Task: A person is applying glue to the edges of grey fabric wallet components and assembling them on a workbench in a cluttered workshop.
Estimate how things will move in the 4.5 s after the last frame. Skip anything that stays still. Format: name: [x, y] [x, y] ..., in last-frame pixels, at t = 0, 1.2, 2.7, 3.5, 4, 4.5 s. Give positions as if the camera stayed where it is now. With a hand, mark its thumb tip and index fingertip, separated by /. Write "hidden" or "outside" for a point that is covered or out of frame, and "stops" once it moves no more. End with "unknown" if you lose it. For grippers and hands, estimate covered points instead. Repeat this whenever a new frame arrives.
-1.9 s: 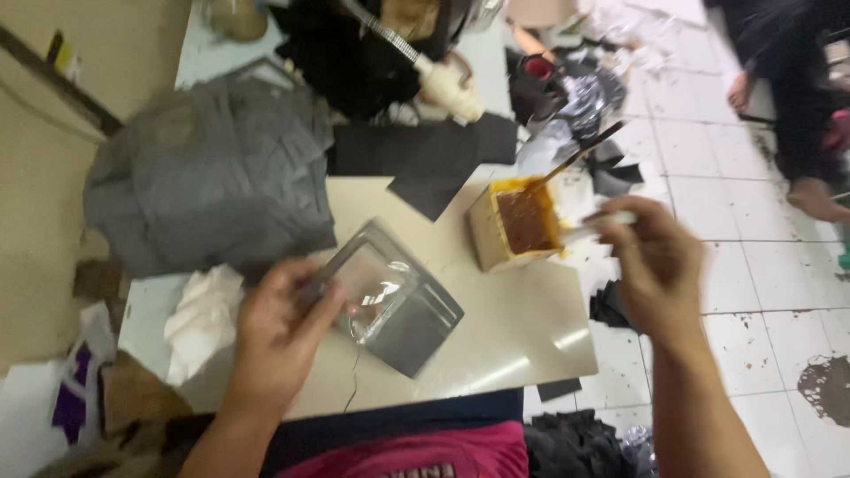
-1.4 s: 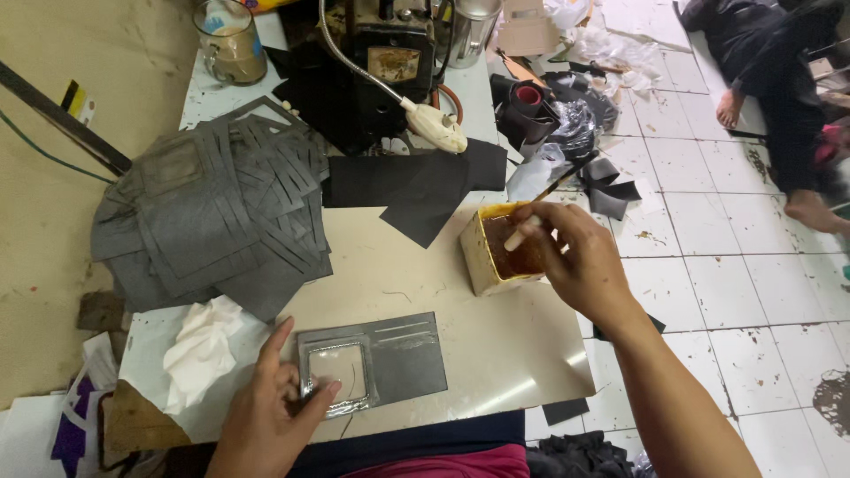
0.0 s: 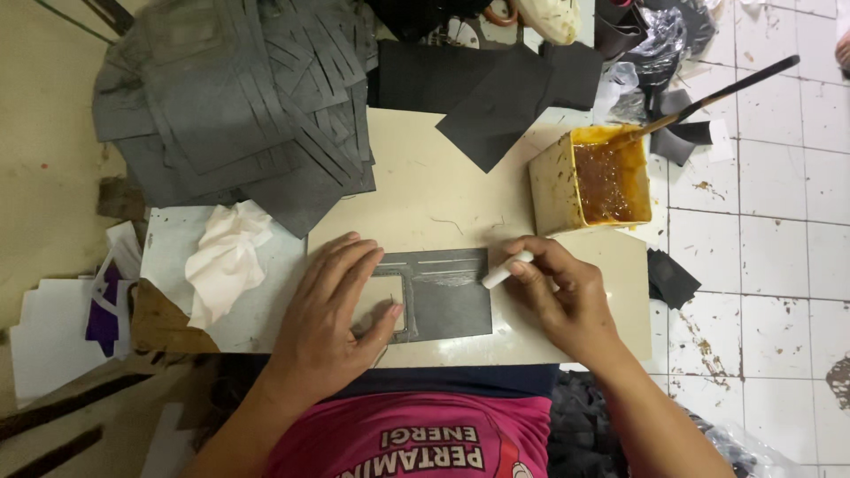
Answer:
white glue applicator stick: [507, 270] [498, 279] [411, 352] [479, 356] [642, 185] [624, 178]
left hand: [395, 313]/[383, 259] [391, 308]/[377, 260] [388, 306]/[373, 261] [398, 306]/[378, 267] [380, 306]/[371, 298] [377, 324]/[358, 288]
right hand: [518, 274]/[509, 259] [507, 290]/[502, 279] [423, 353]/[413, 345] [496, 360]/[482, 342] [662, 188]/[656, 175] [633, 178]/[625, 168]

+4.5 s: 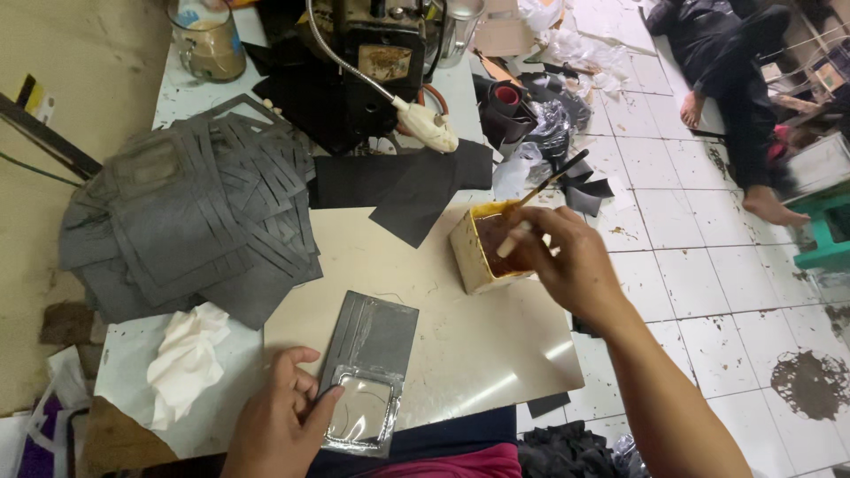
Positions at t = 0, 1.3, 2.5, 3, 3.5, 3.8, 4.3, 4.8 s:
white glue applicator stick: [514, 239] [416, 304] [364, 354] [372, 412] [428, 337] [430, 362] [439, 381] [574, 302]
left hand: [338, 401]/[316, 369] [360, 423]/[324, 376] [330, 369]/[331, 342] [332, 366]/[332, 344] [335, 368]/[334, 344] [335, 366]/[334, 343] [337, 366]/[333, 343] [334, 355]/[336, 329]
right hand: [519, 238]/[514, 232] [424, 308]/[418, 304] [367, 361]/[362, 358] [374, 413]/[374, 411] [431, 343]/[425, 333] [428, 371]/[426, 363] [438, 383]/[434, 376] [573, 317]/[590, 315]

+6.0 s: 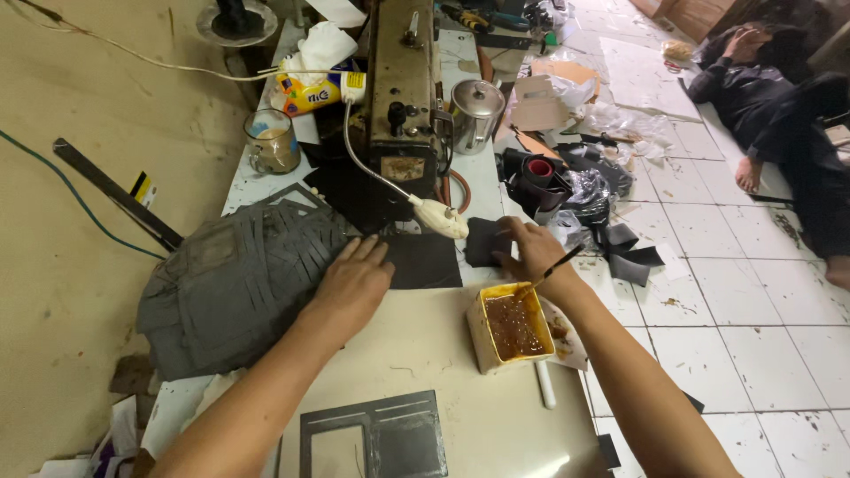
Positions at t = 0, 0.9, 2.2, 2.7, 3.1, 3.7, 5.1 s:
small black fabric patch: [487, 242] [488, 242] outside [411, 463] [414, 461] [411, 461] [411, 452]
left hand: [385, 286]/[393, 276] [378, 424]/[387, 386] outside [395, 475]/outside [397, 475]/outside [398, 477]/outside outside/[389, 450]
right hand: [500, 263]/[503, 235] [504, 257]/[501, 236] outside/[473, 460] [441, 467]/[461, 431] [439, 459]/[458, 427] [442, 455]/[464, 417] [422, 426]/[447, 368]

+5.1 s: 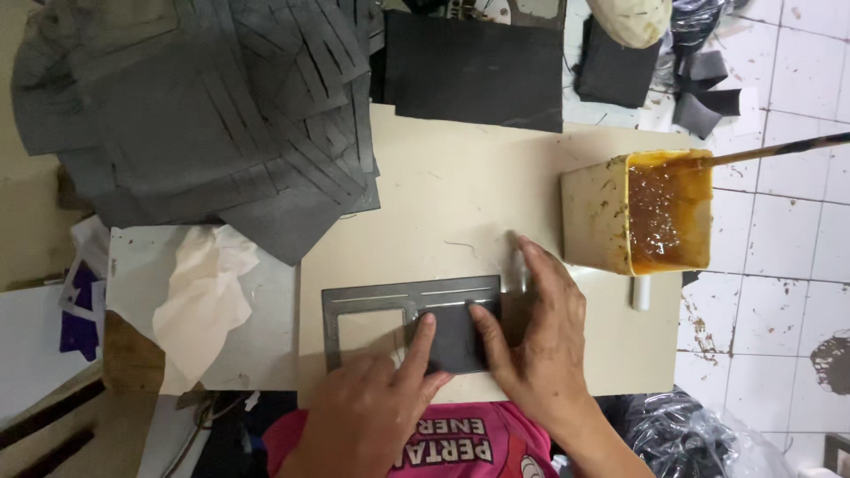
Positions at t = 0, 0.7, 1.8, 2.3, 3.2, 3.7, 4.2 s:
small black fabric patch: [458, 337] [444, 339] hidden [471, 428] hidden hidden hidden
left hand: [450, 388]/[431, 332] [391, 351]/[427, 325] [332, 411]/[331, 406] [486, 422]/[480, 364] outside outside outside
right hand: [480, 317]/[531, 255] [416, 356]/[445, 304] [382, 395]/[360, 287] outside/[564, 310] [488, 271]/[516, 238] unknown

